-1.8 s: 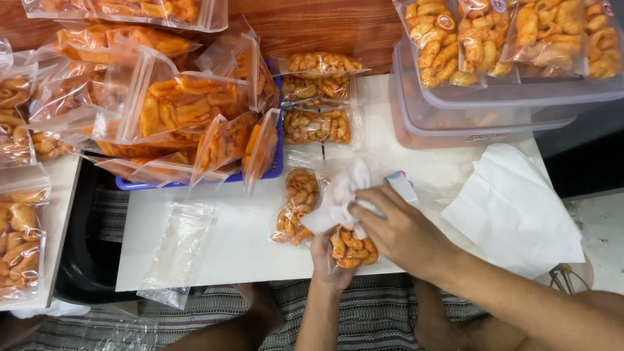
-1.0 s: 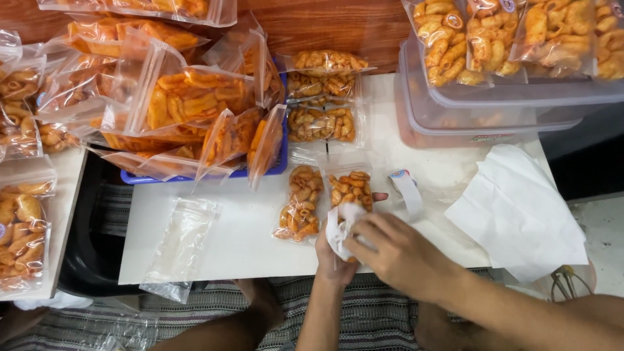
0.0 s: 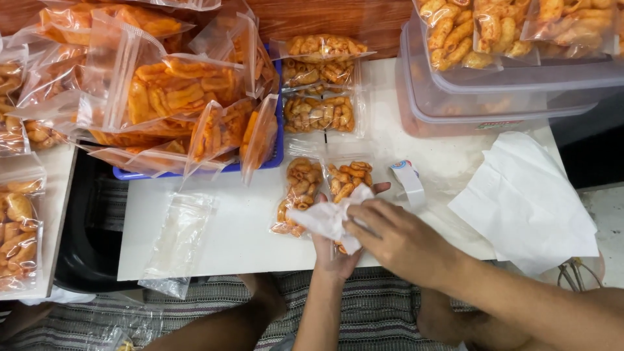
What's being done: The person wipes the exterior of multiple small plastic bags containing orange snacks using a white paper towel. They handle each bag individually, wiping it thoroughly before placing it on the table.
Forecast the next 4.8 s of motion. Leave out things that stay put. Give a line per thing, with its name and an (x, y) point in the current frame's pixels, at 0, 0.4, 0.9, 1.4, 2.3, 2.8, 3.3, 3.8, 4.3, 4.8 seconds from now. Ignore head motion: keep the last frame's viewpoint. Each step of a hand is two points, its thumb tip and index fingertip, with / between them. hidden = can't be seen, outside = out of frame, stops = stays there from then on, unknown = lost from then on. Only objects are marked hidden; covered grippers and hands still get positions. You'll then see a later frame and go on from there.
crumpled white paper towel: (331, 217) (339, 207) (353, 196) (355, 197) (371, 165) (356, 177) (373, 184) (375, 199) (380, 186) (377, 194)
small bag of orange snacks: (350, 193) (352, 200) (349, 203) (353, 203) (357, 202) (357, 210) (355, 200) (346, 189) (338, 188) (330, 190)
small bag of orange snacks: (298, 192) (298, 192) (298, 192) (298, 192) (298, 192) (298, 192) (298, 192) (298, 192) (298, 192) (271, 185)
left hand: (321, 195)/(377, 186) (327, 193)/(361, 180) (324, 198)/(355, 182) (328, 201)/(359, 184) (331, 188)/(366, 179) (337, 197)/(364, 186) (354, 197)/(354, 186) (378, 204)/(332, 161) (368, 209)/(321, 161) (346, 222)/(323, 176)
right hand: (361, 234)/(345, 224) (357, 222)/(344, 210) (362, 214)/(360, 202) (370, 217)/(360, 203) (378, 181)/(375, 169) (368, 195)/(364, 183) (378, 204)/(374, 196) (378, 205)/(370, 200) (386, 178)/(382, 174) (378, 186)/(375, 179)

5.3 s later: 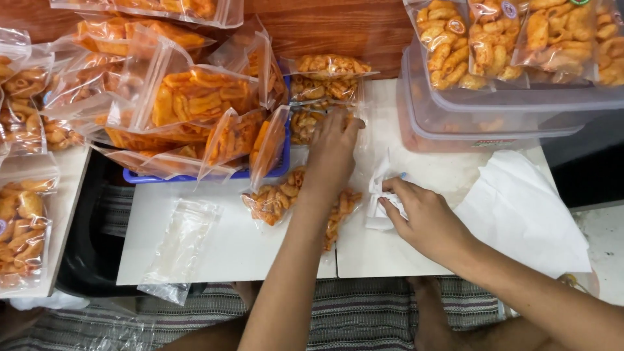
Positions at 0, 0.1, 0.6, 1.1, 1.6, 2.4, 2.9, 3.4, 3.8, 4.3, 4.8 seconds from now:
crumpled white paper towel: (383, 200) (380, 196) (397, 170) (432, 155) (358, 217) (357, 214) (397, 192) (390, 211) (381, 205) (353, 227) (365, 211)
small bag of orange snacks: (322, 127) (322, 124) (361, 125) (400, 170) (370, 186) (361, 213) (373, 202) (359, 191) (363, 189) (345, 174) (357, 181)
left hand: (344, 151)/(358, 132) (341, 148)/(354, 126) (361, 148)/(357, 108) (396, 150)/(407, 125) (347, 163)/(362, 177) (345, 165)/(355, 181) (350, 152)/(373, 180) (327, 151)/(366, 173) (330, 151)/(358, 150) (329, 154)/(344, 137) (343, 155)/(367, 138)
right hand: (387, 198)/(382, 188) (387, 198)/(382, 186) (394, 178)/(396, 167) (423, 176)/(430, 166) (368, 228)/(363, 220) (378, 227)/(351, 212) (391, 203)/(381, 189) (382, 218)/(380, 215) (371, 213)/(368, 207) (359, 229)/(351, 225) (365, 217)/(358, 214)

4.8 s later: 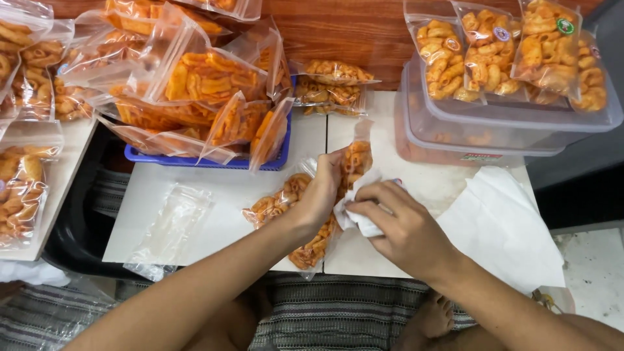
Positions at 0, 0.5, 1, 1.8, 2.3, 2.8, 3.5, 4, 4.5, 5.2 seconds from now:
crumpled white paper towel: (359, 207) (387, 190) (368, 198) (407, 180) (394, 196) (383, 194) (343, 188) (352, 197) (329, 200) (332, 204)
small bag of orange snacks: (355, 171) (355, 173) (365, 168) (358, 185) (357, 182) (360, 180) (338, 198) (343, 186) (341, 168) (349, 165)
left hand: (343, 151)/(366, 141) (350, 135)/(378, 167) (368, 142)/(366, 147) (387, 217)/(376, 176) (356, 138)/(366, 144) (378, 140)/(384, 148) (328, 142)/(375, 171) (346, 149)/(384, 161) (318, 133)/(360, 149) (320, 131)/(377, 152)
right hand: (358, 213)/(352, 209) (370, 192)/(373, 187) (366, 199)/(360, 195) (397, 174)/(398, 166) (383, 188)/(386, 180) (373, 195)/(370, 184) (334, 248)/(338, 183) (358, 218)/(349, 199) (326, 255)/(324, 201) (323, 267)/(327, 204)

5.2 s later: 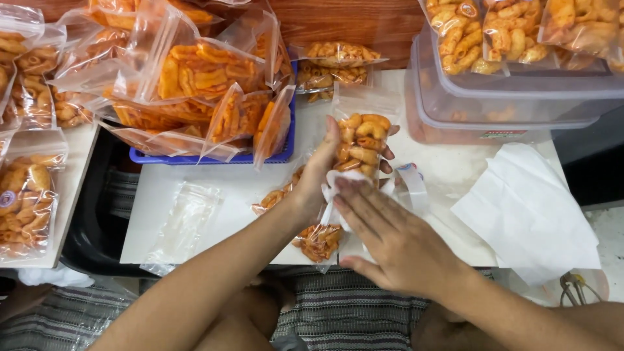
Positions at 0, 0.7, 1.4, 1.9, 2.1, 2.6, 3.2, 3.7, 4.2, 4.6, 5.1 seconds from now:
crumpled white paper towel: (343, 193) (396, 175) (419, 191) (394, 182) (393, 185) (354, 216) (365, 185) (363, 190) (363, 192) (372, 190) (368, 202)
small bag of orange snacks: (318, 239) (318, 239) (318, 239) (318, 239) (318, 239) (318, 239) (318, 239) (318, 239) (335, 173) (330, 159) (325, 151)
small bag of orange snacks: (359, 151) (368, 189) (375, 181) (363, 180) (362, 183) (369, 185) (363, 164) (364, 195) (350, 207) (357, 195) (363, 184)
left hand: (326, 116)/(389, 135) (361, 137)/(403, 150) (359, 129)/(403, 152) (349, 131)/(356, 144) (348, 133)/(354, 145) (362, 152)/(363, 155) (352, 133)/(357, 139) (359, 149)/(360, 162) (361, 164)/(360, 168) (371, 174)/(373, 156) (359, 169)/(374, 134)
right hand: (337, 259)/(337, 194) (392, 196)/(391, 157) (407, 195)/(411, 179) (386, 195)/(383, 180) (380, 203)/(378, 191) (364, 231)/(354, 228) (363, 205)/(359, 196) (362, 213)/(357, 207) (364, 208)/(361, 201) (372, 203)/(371, 195) (365, 209)/(361, 201)

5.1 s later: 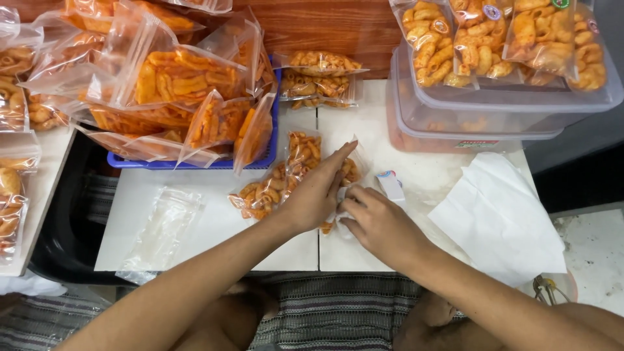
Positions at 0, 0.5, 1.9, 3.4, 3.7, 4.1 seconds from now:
crumpled white paper towel: (347, 208) (350, 177) (338, 170) (342, 163) (341, 165) (359, 180)
small bag of orange snacks: (340, 190) (336, 200) (335, 177) stops
small bag of orange snacks: (317, 86) (317, 86) (317, 80) (322, 79) (341, 76) (342, 87)
left hand: (339, 175)/(353, 142) (332, 185)/(345, 153) (334, 131)/(344, 93) (344, 97)/(347, 84) (348, 91)/(363, 74) (351, 114)/(346, 71)
right hand: (344, 215)/(341, 207) (353, 189)/(349, 182) (345, 182)/(340, 175) (346, 176)/(343, 168) (345, 176)/(343, 168) (354, 188)/(352, 178)

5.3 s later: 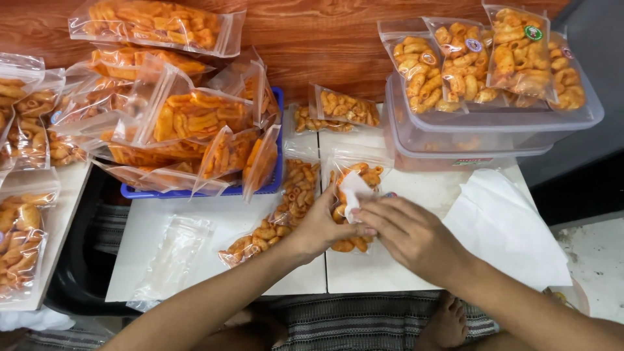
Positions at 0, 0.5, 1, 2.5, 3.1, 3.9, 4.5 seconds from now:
crumpled white paper towel: (355, 193) (359, 223) (364, 215) (363, 218) (394, 175) (384, 186) (371, 206)
small bag of orange snacks: (356, 193) (366, 194) (365, 182) (356, 187) (369, 204) (360, 197) (354, 186)
left hand: (372, 237)/(363, 184) (329, 202)/(364, 179) (328, 172)/(360, 164) (353, 172)/(358, 160) (358, 181)/(376, 175) (384, 233)/(369, 181) (336, 160)/(341, 163)
right hand: (371, 222)/(354, 209) (366, 238)/(361, 220) (369, 225)/(367, 214) (376, 222)/(370, 213) (395, 184)/(386, 174) (390, 198)/(382, 189) (377, 216)/(366, 203)

